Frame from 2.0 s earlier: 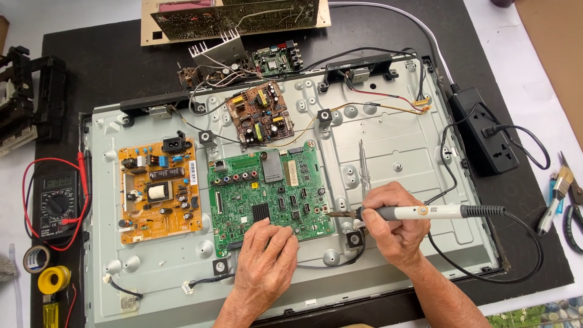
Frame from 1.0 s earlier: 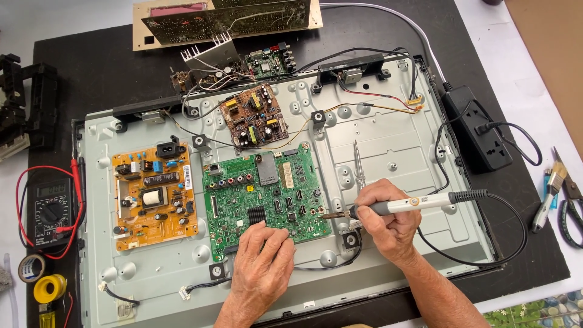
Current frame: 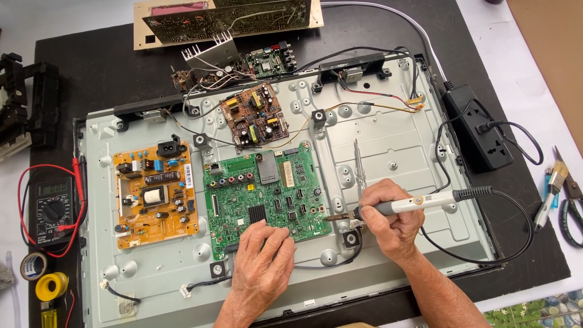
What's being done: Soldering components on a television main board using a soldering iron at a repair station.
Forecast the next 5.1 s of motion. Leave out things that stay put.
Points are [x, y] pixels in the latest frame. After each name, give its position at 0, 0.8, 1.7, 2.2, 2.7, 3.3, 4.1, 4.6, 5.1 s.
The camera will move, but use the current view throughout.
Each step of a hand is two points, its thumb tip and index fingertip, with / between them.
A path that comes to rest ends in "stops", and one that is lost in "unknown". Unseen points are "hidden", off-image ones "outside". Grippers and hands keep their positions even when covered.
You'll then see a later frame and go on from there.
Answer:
white and grey soldering iron: [412, 203] [406, 201] [408, 202] [406, 202] [404, 202] stops

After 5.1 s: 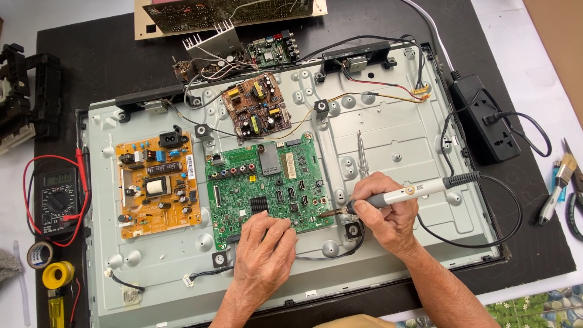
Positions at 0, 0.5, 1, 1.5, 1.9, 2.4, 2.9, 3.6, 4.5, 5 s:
white and grey soldering iron: [403, 194] [400, 193] [396, 192] [393, 191] [388, 188] [376, 171] [377, 166] stops
right hand: [359, 201]/[359, 199] [356, 202]/[356, 200] [355, 201]/[354, 200] [353, 201]/[351, 200] [346, 198]/[346, 200] [337, 186]/[339, 190] stops

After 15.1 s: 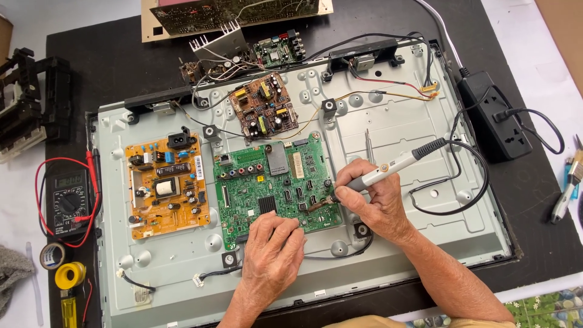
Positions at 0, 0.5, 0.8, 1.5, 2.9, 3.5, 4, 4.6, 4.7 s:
white and grey soldering iron: [379, 173] [379, 174] [380, 173] [381, 172] [395, 206] [386, 225] [387, 174] [377, 162] [375, 158]
left hand: [300, 233]/[299, 234] [302, 233]/[299, 234] [301, 234]/[298, 234] [301, 234]/[299, 235] [307, 234]/[302, 210] stops
right hand: [338, 189]/[338, 189] [338, 190]/[338, 189] [339, 189]/[339, 189] [342, 188]/[342, 190] [345, 200]/[348, 197] [341, 211]/[344, 203] [342, 181]/[342, 180] [336, 174]/[335, 175] [336, 172]/[336, 171]

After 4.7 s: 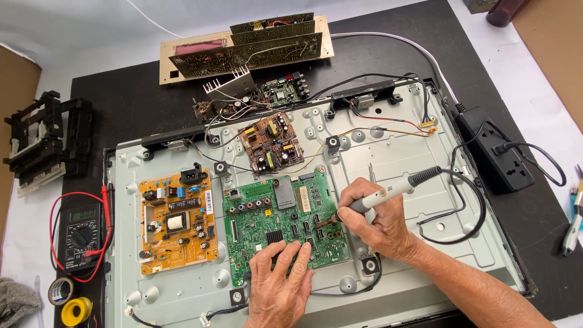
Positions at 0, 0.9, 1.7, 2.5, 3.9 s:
white and grey soldering iron: [379, 196] [352, 188] [340, 214] [334, 242] [331, 244]
right hand: [341, 209]/[341, 208] [325, 206]/[328, 209] [309, 222]/[316, 224] [305, 236]/[310, 238] [303, 238]/[310, 240]

